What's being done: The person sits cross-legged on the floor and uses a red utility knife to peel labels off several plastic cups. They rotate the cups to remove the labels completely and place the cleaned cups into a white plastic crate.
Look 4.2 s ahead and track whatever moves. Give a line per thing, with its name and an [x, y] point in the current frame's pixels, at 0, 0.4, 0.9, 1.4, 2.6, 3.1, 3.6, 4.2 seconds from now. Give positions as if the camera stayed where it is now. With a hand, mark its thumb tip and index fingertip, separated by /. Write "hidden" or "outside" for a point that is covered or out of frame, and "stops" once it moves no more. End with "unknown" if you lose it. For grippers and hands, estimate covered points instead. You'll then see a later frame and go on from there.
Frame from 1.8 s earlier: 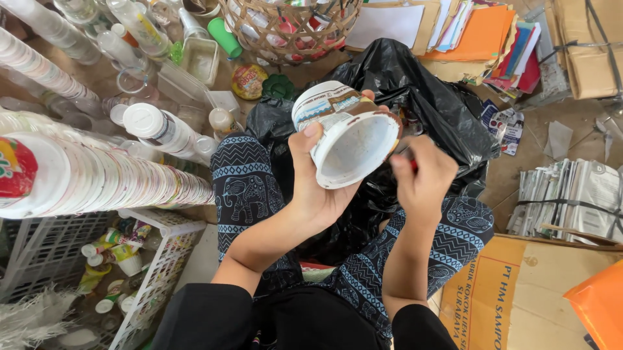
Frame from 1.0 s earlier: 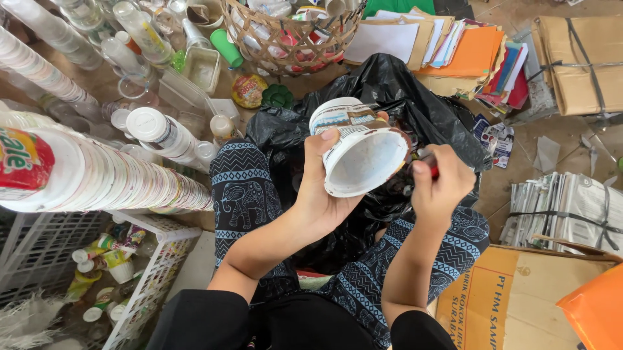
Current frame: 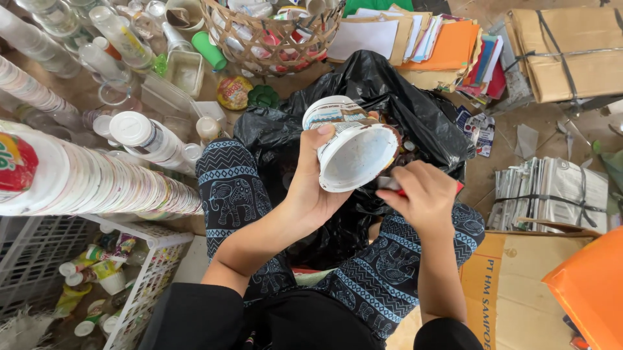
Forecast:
white plastic cup with brown label: [349, 144] [347, 146] [345, 145] [344, 143] [206, 82] [129, 103] [141, 113] [157, 120]
red utility knife: [414, 189] [421, 177] [411, 182] [411, 183] [379, 155] [386, 148] [387, 144] [382, 147]
left hand: [328, 115]/[364, 115] [323, 117]/[363, 119] [317, 116]/[363, 120] [319, 115]/[363, 115] [241, 79]/[167, 62] [151, 89]/[89, 104] [160, 105]/[106, 114] [175, 117]/[126, 122]
right hand: [374, 194]/[392, 172] [387, 174]/[410, 160] [367, 183]/[387, 167] [366, 186]/[389, 165] [400, 115]/[377, 134] [398, 109]/[382, 127] [398, 104]/[381, 124] [389, 107]/[373, 128]

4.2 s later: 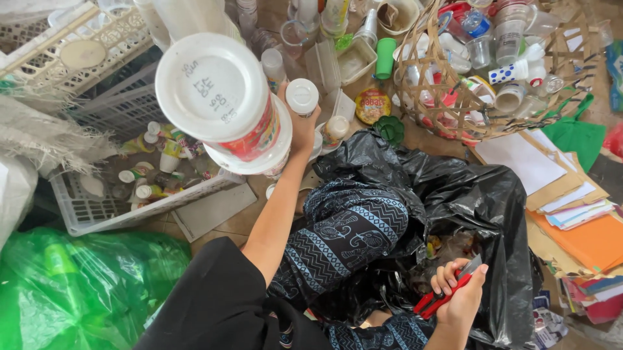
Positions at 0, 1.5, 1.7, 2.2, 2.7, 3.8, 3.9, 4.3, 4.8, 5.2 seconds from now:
white plastic cup with brown label: [302, 97] [320, 125] stops
red utility knife: [448, 289] [436, 301] [446, 264] [496, 245] [422, 211] [440, 169] [449, 181] [521, 259] [470, 312] [451, 295]
plastic cup with yellow label: hidden hidden hidden hidden hidden [426, 150] [427, 153] [469, 213] [448, 255] [445, 239]
left hand: [316, 107]/[284, 83] [301, 103]/[287, 70] [304, 105]/[305, 87] [354, 196]/[356, 180] [383, 204]/[388, 184] [382, 201]/[391, 172] [368, 185]/[372, 157] [421, 181]/[407, 183] [468, 240]/[454, 247] [476, 242]/[464, 243]
right hand: [488, 266]/[456, 266] [478, 277]/[448, 279] [512, 249]/[463, 242] [530, 215]/[546, 209] [419, 183]/[421, 178] [437, 153]/[439, 157] [439, 159]/[439, 160] [501, 229]/[505, 221] [460, 287]/[460, 286] [454, 281]/[456, 276]

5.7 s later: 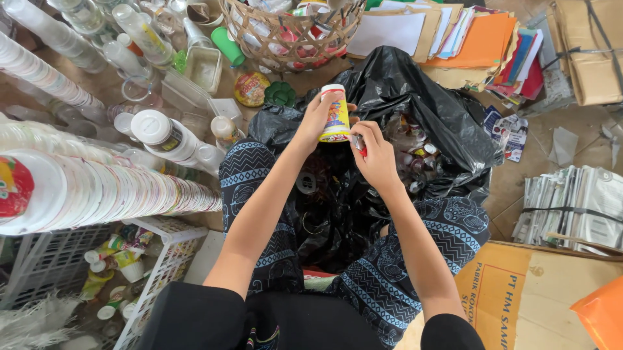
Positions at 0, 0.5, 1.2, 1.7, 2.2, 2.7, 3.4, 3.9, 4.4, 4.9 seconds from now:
red utility knife: [361, 149] [383, 134] [397, 153] [407, 150] [387, 156] [391, 156] [399, 150] [402, 149] [395, 148] [401, 148]
plastic cup with yellow label: [334, 114] [351, 104] [349, 109] [345, 123] [347, 109] [350, 107] [348, 110] [348, 113] [346, 113] [342, 113]
left hand: [342, 92]/[341, 92] [347, 78]/[357, 82] [367, 114]/[355, 87] [371, 119]/[341, 107] [342, 94]/[347, 90] [351, 90]/[353, 88] [361, 94]/[361, 97] [363, 98]/[360, 100] [355, 100]/[356, 101] [353, 98]/[340, 101]
right hand: [350, 137]/[350, 133] [361, 121]/[373, 113] [416, 124]/[413, 112] [432, 123]/[418, 117] [371, 149]/[379, 146] [368, 143]/[376, 145] [375, 135]/[379, 138] [374, 135]/[378, 137] [371, 136]/[369, 128] [370, 133]/[369, 131]

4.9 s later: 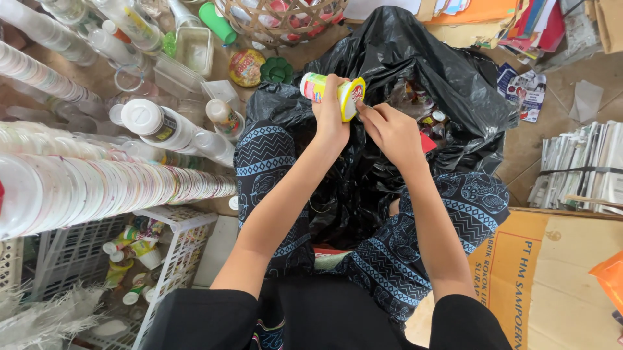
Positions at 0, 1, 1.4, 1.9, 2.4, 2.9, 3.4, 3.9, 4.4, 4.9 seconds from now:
red utility knife: [397, 128] [373, 149] [364, 138] [371, 132] [372, 130] [373, 130] [383, 136] stops
plastic cup with yellow label: [333, 94] [336, 75] [332, 79] [330, 82] [328, 82] [328, 84] [335, 83] [339, 83] stops
left hand: [343, 77]/[331, 81] [342, 77]/[345, 49] [333, 73]/[336, 59] [340, 70]/[334, 65] [334, 70]/[330, 68] [333, 71]/[328, 68] [339, 72]/[337, 67] [344, 73]/[342, 67] stops
right hand: [362, 115]/[362, 112] [368, 119]/[356, 110] [348, 133]/[354, 128] [349, 121]/[358, 125] [351, 123]/[362, 126] [352, 121]/[361, 127] [360, 124]/[370, 131] [362, 126]/[372, 134] stops

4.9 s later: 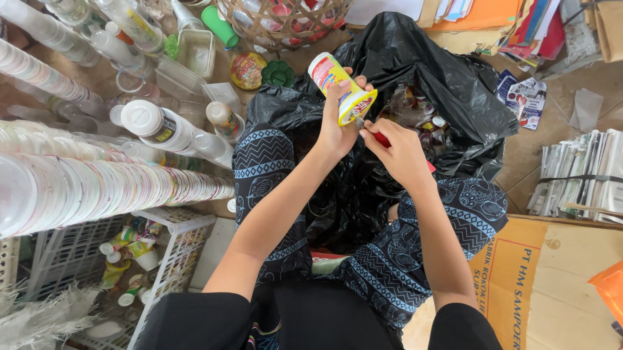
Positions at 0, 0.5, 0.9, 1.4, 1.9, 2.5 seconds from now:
red utility knife: [385, 141] [382, 141] [392, 137] [406, 131] [413, 131] [412, 131]
plastic cup with yellow label: [341, 87] [340, 88] [336, 94] [338, 93] [336, 95] [340, 100]
left hand: [345, 80]/[347, 71] [346, 83]/[346, 74] [339, 81]/[340, 79] [348, 78]/[350, 83] [348, 80]/[344, 87] [352, 82]/[349, 90]
right hand: [363, 131]/[373, 137] [358, 129]/[369, 135] [363, 118]/[371, 123] [369, 111]/[379, 117] stops

